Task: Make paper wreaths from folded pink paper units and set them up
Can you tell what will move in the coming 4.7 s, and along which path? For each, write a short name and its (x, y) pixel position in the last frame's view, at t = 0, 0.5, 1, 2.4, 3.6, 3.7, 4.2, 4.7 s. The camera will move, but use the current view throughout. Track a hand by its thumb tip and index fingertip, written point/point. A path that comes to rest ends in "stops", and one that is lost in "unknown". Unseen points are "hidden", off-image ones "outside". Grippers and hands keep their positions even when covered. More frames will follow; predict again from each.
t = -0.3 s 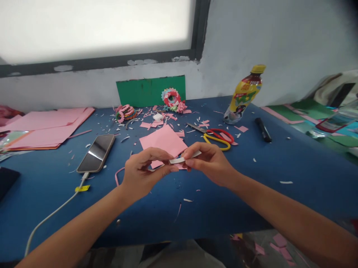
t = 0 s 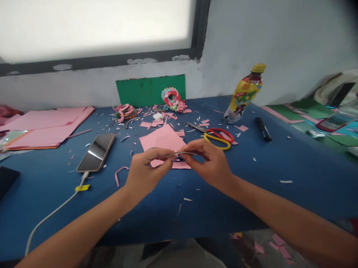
strip of white double-sided tape: (181, 153) (179, 159) (180, 157) (182, 160) (181, 171) (180, 170) (179, 161) (184, 155)
left hand: (175, 160)/(176, 155) (175, 165)/(180, 161) (172, 162)/(177, 161) (170, 166)/(176, 165) (180, 174)/(181, 173) (179, 173)/(180, 171) (175, 167)/(176, 167) (180, 171)/(181, 163)
right hand: (182, 157)/(182, 152) (183, 160)/(178, 160) (183, 158)/(182, 158) (195, 159)/(189, 161) (185, 175)/(181, 173) (184, 174)/(180, 173) (182, 168)/(184, 160) (186, 156)/(182, 145)

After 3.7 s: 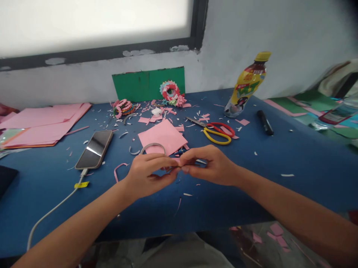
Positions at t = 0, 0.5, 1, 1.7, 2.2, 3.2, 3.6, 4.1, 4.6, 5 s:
strip of white double-sided tape: (179, 166) (178, 157) (183, 150) (180, 157) (179, 157) (180, 160) (180, 160) (180, 164) (176, 168) (178, 171)
left hand: (178, 168)/(179, 166) (173, 162)/(175, 162) (178, 167)/(180, 159) (176, 161)/(180, 162) (176, 161)/(180, 163) (177, 160)/(180, 161) (177, 158)/(181, 161) (178, 160)/(177, 155) (178, 162)/(180, 154) (178, 163)/(185, 156)
right hand: (183, 170)/(179, 168) (181, 163)/(182, 155) (185, 151)/(180, 140) (183, 165)/(167, 150) (183, 165)/(167, 150) (181, 164)/(166, 149) (179, 163)/(164, 148) (182, 158)/(179, 151) (180, 161)/(177, 159) (182, 160)/(176, 163)

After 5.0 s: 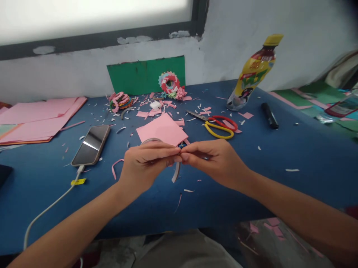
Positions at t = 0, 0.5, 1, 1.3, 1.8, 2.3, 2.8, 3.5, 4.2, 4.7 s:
strip of white double-sided tape: (177, 167) (177, 165) (176, 166) (177, 166) (177, 165) (178, 166) (178, 167) (180, 168) (183, 153) (187, 158)
right hand: (182, 156)/(176, 159) (184, 155)/(178, 158) (184, 156)/(178, 159) (184, 156)/(178, 159) (185, 156)/(179, 158) (185, 157)/(178, 159) (185, 156)/(178, 159) (185, 157)/(179, 159) (188, 156)/(180, 157) (195, 157)/(190, 164)

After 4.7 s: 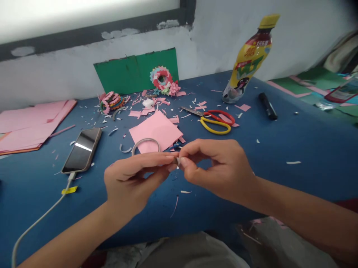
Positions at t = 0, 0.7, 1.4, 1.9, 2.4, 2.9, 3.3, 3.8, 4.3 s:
strip of white double-sided tape: (178, 161) (148, 128) (166, 149) (166, 156) (168, 156) (168, 154) (165, 155) stops
left hand: (169, 166)/(177, 160) (132, 126)/(125, 124) (158, 143)/(154, 136) (159, 158)/(162, 152) (162, 158)/(164, 159) (164, 158)/(165, 154) stops
right hand: (187, 160)/(181, 168) (189, 131)/(190, 134) (170, 144)/(162, 152) (178, 163)/(168, 159) (182, 157)/(171, 159) (181, 156)/(171, 158) (180, 156)/(167, 156) stops

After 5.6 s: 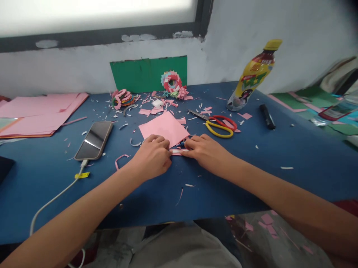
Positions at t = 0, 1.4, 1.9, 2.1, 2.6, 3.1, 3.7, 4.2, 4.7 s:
red and yellow scissors: (213, 123) (213, 123) (213, 123) (213, 123) (213, 123) (213, 123) (213, 123) (210, 122) (212, 114)
strip of white double-sided tape: (176, 151) (180, 149) hidden hidden hidden hidden (184, 160) (191, 157) (186, 125)
small pink paper strip: (177, 153) (182, 149) (181, 141) (182, 145) (191, 144) (187, 141) (191, 161) (198, 157) (195, 123)
left hand: (170, 158)/(170, 159) (176, 151)/(174, 153) (182, 149)/(177, 156) (184, 152)/(179, 159) (181, 149)/(180, 152) (176, 144)/(179, 149) (179, 161)/(189, 165) (179, 163)/(196, 163) (186, 134)/(186, 127)
right hand: (187, 154)/(180, 155) (186, 155)/(183, 150) (184, 146)/(183, 137) (184, 151)/(184, 139) (200, 147)/(190, 121) (195, 141)/(192, 137) (199, 143)/(193, 132) (209, 125)/(210, 121) (213, 119)/(214, 117)

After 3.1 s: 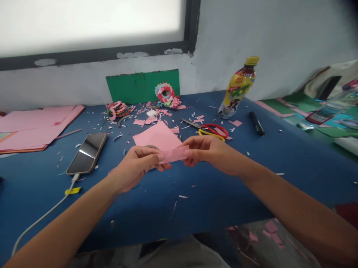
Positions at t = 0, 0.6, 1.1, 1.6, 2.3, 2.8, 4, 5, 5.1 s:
red and yellow scissors: (206, 130) (206, 130) (202, 131) (203, 123) (196, 146) (195, 147) (205, 148) (206, 144) (206, 145)
strip of white double-sided tape: hidden (172, 173) (179, 170) (173, 139) (141, 129) (157, 143) (149, 140) hidden hidden
small pink paper strip: (174, 155) (176, 176) (182, 171) (176, 140) (141, 125) (159, 138) (149, 135) (157, 141) (158, 142)
left hand: (166, 157)/(168, 162) (167, 174)/(177, 178) (167, 177)/(183, 176) (173, 148)/(173, 141) (157, 128)/(155, 126) (172, 142)/(176, 141) (166, 143)/(168, 139) stops
right hand: (184, 153)/(181, 149) (191, 153)/(185, 143) (202, 134)/(203, 130) (205, 128)/(206, 126) (186, 159)/(193, 153) (208, 154)/(196, 162) (197, 163)/(203, 155) (200, 155)/(215, 146) (200, 155)/(215, 146)

